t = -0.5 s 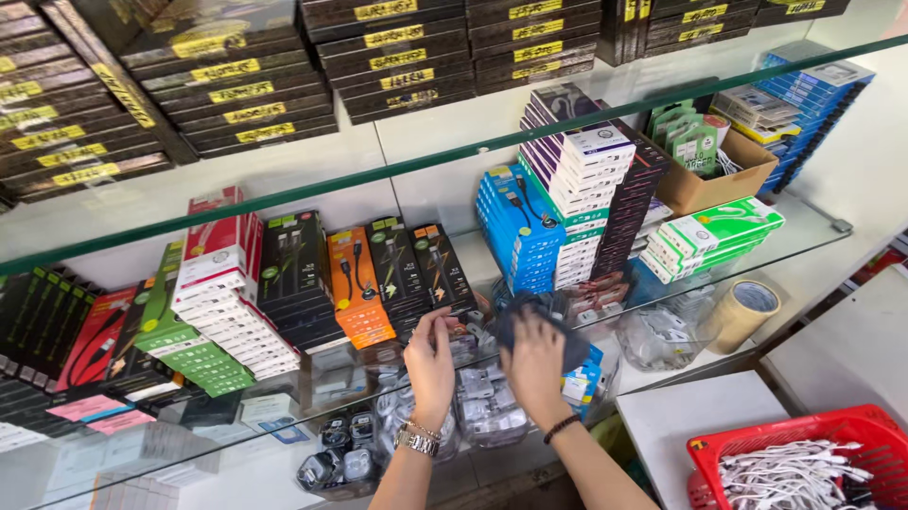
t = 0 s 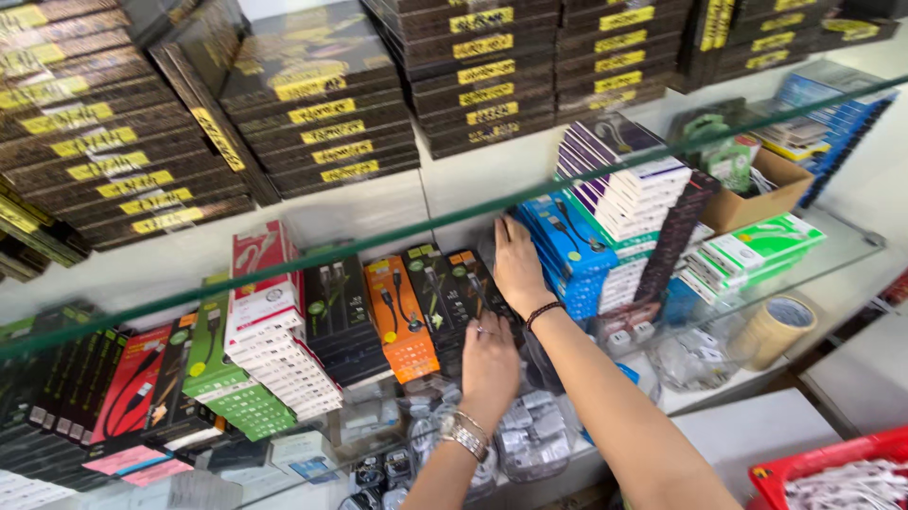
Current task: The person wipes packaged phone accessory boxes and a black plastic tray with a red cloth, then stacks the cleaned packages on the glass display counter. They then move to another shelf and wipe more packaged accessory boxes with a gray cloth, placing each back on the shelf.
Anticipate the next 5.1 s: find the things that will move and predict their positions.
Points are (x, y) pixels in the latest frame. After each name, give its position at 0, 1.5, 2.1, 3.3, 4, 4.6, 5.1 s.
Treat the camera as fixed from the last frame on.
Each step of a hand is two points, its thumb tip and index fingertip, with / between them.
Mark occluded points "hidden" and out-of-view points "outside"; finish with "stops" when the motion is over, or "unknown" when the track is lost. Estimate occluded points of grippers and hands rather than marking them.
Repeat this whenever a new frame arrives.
dark gray cloth: (514, 290) (520, 370) (426, 451) (558, 393) (600, 431) (559, 332) (587, 384)
black cable box with orange sticker: (475, 288) (475, 288) (475, 288) (472, 286) (511, 338) (545, 382) (548, 361)
stack of black and blue cable boxes: hidden hidden hidden (496, 324) (544, 374) (591, 443) (589, 437)
left hand: (507, 350)/(497, 316) (440, 382)/(434, 357) (392, 380)/(397, 368) (474, 331)/(478, 331) (512, 338)/(500, 338) (557, 391)/(520, 359) (565, 403)/(519, 352)
right hand: (499, 254)/(497, 220) (496, 401)/(487, 368) (427, 431)/(416, 403) (492, 303)/(497, 318) (546, 371)/(545, 354) (545, 350)/(544, 316) (568, 325)/(573, 294)

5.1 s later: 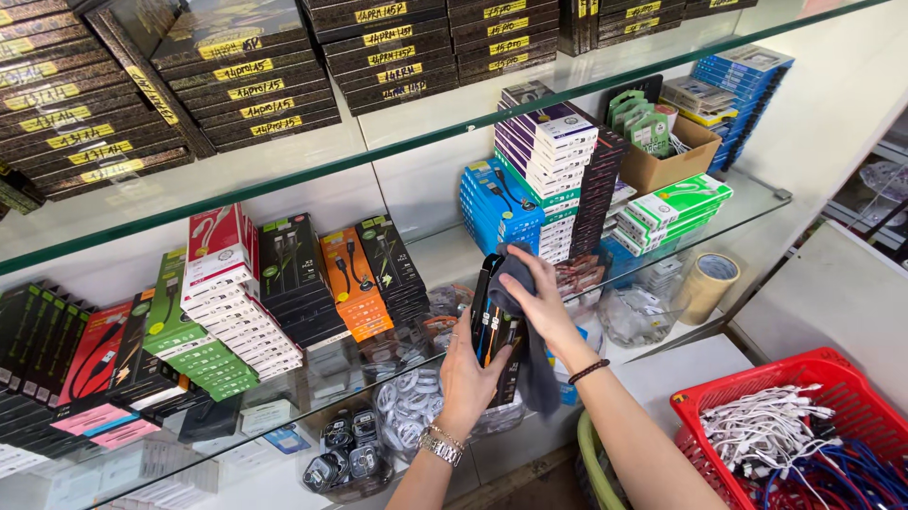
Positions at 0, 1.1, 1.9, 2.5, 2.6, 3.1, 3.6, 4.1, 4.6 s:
dark gray cloth: (528, 333) (542, 396) (589, 354) (589, 319) (619, 291) (595, 362) (575, 412) (567, 411) (529, 348)
black cable box with orange sticker: (492, 315) (559, 301) (592, 263) (584, 317) (601, 374) (574, 328) (519, 312) (497, 303) (489, 302)
stack of black and blue cable boxes: (504, 354) (572, 312) (596, 275) (585, 273) stops
left hand: (508, 350)/(466, 308) (536, 293)/(504, 271) (584, 321)/(554, 274) (558, 285)/(592, 291) (580, 304)/(608, 309) (588, 338)/(579, 323) (517, 281)/(522, 276) (482, 279)/(472, 273) (483, 292)/(456, 275)
right hand: (510, 281)/(514, 254) (566, 310)/(570, 298) (612, 290)/(618, 280) (575, 342)/(590, 297) (597, 322)/(613, 280) (594, 292)/(595, 266) (577, 338)/(575, 325) (556, 350)/(557, 337) (530, 332)/(545, 298)

